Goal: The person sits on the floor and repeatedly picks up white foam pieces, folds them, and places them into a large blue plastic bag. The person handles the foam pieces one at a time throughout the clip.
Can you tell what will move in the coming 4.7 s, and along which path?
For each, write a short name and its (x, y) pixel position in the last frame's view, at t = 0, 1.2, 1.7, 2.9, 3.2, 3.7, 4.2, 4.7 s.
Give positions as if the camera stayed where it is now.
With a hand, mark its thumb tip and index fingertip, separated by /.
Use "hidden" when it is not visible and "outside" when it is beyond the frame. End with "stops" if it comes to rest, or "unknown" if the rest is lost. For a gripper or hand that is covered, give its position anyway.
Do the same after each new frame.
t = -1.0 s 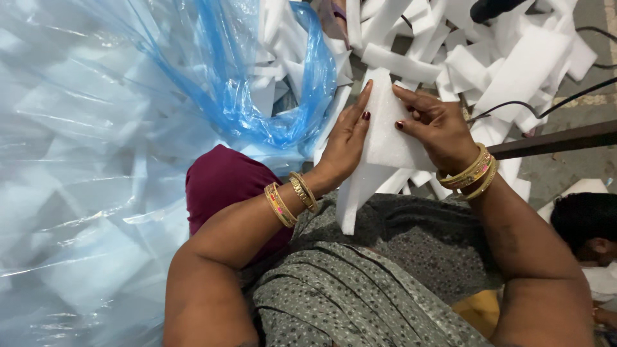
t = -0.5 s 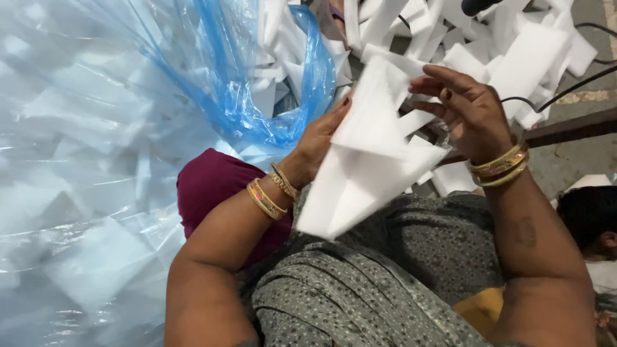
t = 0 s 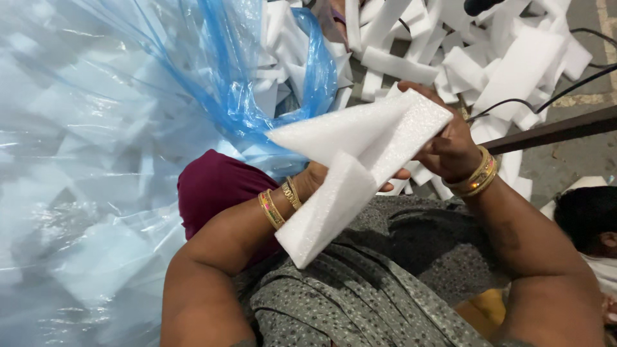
white folded foam corner piece: (359, 159) (378, 143) (401, 131) (407, 126) (397, 136) (388, 132) (385, 111) (375, 88)
left hand: (369, 127)/(402, 127) (365, 137)/(365, 94) (386, 117)/(397, 74) (407, 107)/(413, 64) (395, 122)/(398, 82) (386, 123)/(391, 80) (376, 114)/(378, 70) (358, 99)/(339, 41)
right hand: (426, 144)/(399, 85) (404, 105)/(388, 97) (421, 97)/(414, 87) (441, 72)/(421, 57) (421, 91)/(412, 68) (412, 96)/(408, 61) (392, 125)/(407, 70) (378, 151)/(385, 115)

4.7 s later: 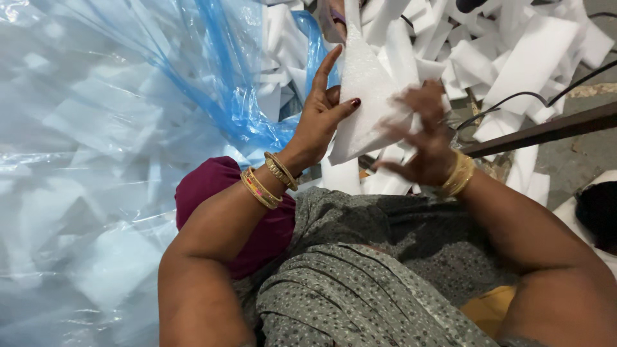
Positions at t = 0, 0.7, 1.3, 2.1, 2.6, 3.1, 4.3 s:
white folded foam corner piece: (374, 94) (405, 117) (427, 57) (394, 132) (375, 119) (380, 101) hidden
left hand: (357, 106)/(337, 49) (402, 131)/(396, 70) (422, 64)/outside (393, 142)/(391, 82) (375, 126)/(367, 71) (360, 128)/(351, 73) (46, 88)/(37, 66)
right hand: (378, 158)/(384, 122) (432, 92)/(425, 72) (473, 16)/(456, 6) (413, 96)/(406, 74) (394, 84)/(386, 56) (407, 62)/(406, 33) (361, 153)/(347, 141)

